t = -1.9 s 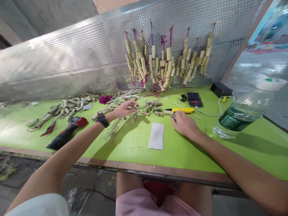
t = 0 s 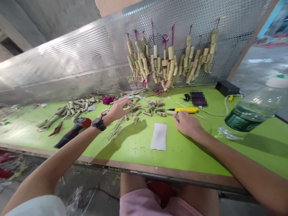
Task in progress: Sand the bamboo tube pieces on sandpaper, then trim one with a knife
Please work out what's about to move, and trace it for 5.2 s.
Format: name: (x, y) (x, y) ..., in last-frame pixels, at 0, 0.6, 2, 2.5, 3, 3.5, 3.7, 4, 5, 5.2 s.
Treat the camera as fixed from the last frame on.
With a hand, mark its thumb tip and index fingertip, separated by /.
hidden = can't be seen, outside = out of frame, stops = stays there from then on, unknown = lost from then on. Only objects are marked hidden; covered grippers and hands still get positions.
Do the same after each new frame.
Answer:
left hand: (133, 107)/(133, 104) (134, 108)/(132, 105) (133, 108)/(130, 105) (132, 98)/(131, 101) unknown

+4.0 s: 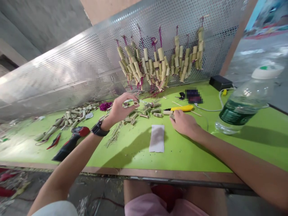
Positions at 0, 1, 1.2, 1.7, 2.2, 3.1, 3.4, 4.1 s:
short green bamboo tube: (172, 117) (173, 116) (173, 117) (173, 117) (173, 116) (173, 117) (173, 116) (164, 120)
small pale bamboo piece: hidden hidden (129, 121) (125, 119) (123, 117) (121, 122) hidden hidden
left hand: (140, 105)/(136, 101) (129, 120)/(129, 119) (128, 122)/(129, 121) (125, 119)/(127, 117) (125, 119)/(125, 116) (122, 120)/(123, 120) (125, 119)/(125, 119) (149, 130)/(148, 120)
right hand: (171, 118)/(175, 116) (171, 118)/(175, 116) (171, 118)/(175, 116) (171, 117)/(175, 117) (171, 118)/(175, 117) (171, 118)/(175, 117) (171, 117)/(175, 117) (162, 123)/(163, 120)

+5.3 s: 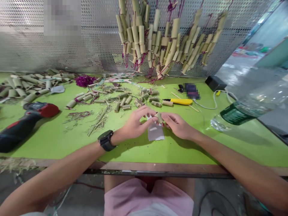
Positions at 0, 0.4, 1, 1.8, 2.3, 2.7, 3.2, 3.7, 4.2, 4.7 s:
short green bamboo tube: (159, 117) (159, 117) (158, 117) (158, 123) (160, 118) (160, 122) (160, 123) (163, 114) (159, 123) (160, 120)
left hand: (157, 118)/(156, 118) (156, 117)/(158, 116) (158, 133)/(155, 118) (157, 138)/(156, 117) (158, 139)/(156, 117) (158, 139)/(156, 116) (158, 139)/(156, 117) stops
right hand: (160, 114)/(161, 126) (157, 117)/(154, 118) (157, 120)/(155, 115) (156, 125)/(154, 120) (157, 120)/(156, 116) (157, 121)/(158, 119) (158, 123)/(157, 120) (159, 119)/(159, 116) (159, 123)/(158, 120) (158, 123)/(158, 120)

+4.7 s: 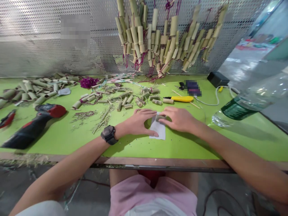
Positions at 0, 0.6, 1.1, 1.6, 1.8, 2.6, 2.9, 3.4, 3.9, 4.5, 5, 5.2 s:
short green bamboo tube: (161, 118) (156, 127) (165, 113) (159, 121) (164, 113) (157, 110) (158, 111) (158, 112) (160, 113) (158, 119) (161, 113) (159, 116)
left hand: (159, 139)/(159, 115) (159, 139)/(160, 116) (159, 138)/(159, 115) (159, 138)/(159, 115) (159, 137)/(159, 115) (157, 117)/(158, 107) (157, 118)/(159, 107) (157, 117)/(159, 107) (160, 130)/(160, 111) (159, 137)/(158, 114) stops
right hand: (158, 121)/(159, 119) (158, 123)/(158, 121) (161, 118)/(162, 117) (159, 120)/(160, 119) (161, 117)/(162, 116) (158, 111)/(154, 110) (158, 112)/(155, 111) (158, 110)/(155, 112) (159, 115)/(157, 110) (159, 120)/(155, 112) stops

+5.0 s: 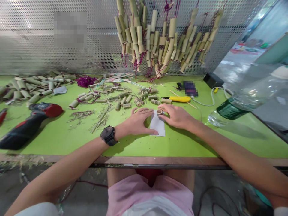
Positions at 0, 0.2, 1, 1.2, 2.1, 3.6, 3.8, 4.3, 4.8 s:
short green bamboo tube: (160, 112) (159, 115) (158, 112) (161, 112) (159, 115) (157, 116) (154, 122) (157, 117) (155, 123)
left hand: (159, 136)/(156, 113) (159, 136)/(157, 114) (157, 117)/(156, 110) (159, 122)/(157, 109) (159, 133)/(156, 117) (157, 134)/(155, 115) stops
right hand: (158, 118)/(155, 111) (158, 119)/(155, 112) (160, 112)/(157, 107) (158, 114)/(160, 110) (156, 117)/(154, 113) (158, 121)/(155, 120) (157, 124)/(154, 122) stops

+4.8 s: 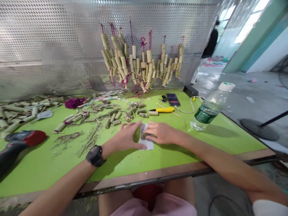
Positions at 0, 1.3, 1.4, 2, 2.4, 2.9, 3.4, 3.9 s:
short green bamboo tube: (144, 136) (149, 123) (151, 120) (143, 126) (143, 127) (143, 127) (146, 126) (148, 131)
left hand: (146, 148)/(143, 122) (146, 149)/(143, 123) (146, 149)/(143, 122) (143, 129)/(141, 122) (143, 131)/(138, 125) (143, 129)/(139, 125) (146, 136)/(143, 123) (148, 143)/(143, 127)
right hand: (146, 136)/(144, 134) (149, 128)/(146, 127) (150, 123)/(148, 121) (144, 122)/(140, 125) (145, 127)/(140, 125) (146, 127)/(140, 124) (144, 129)/(142, 125) (145, 134)/(143, 131)

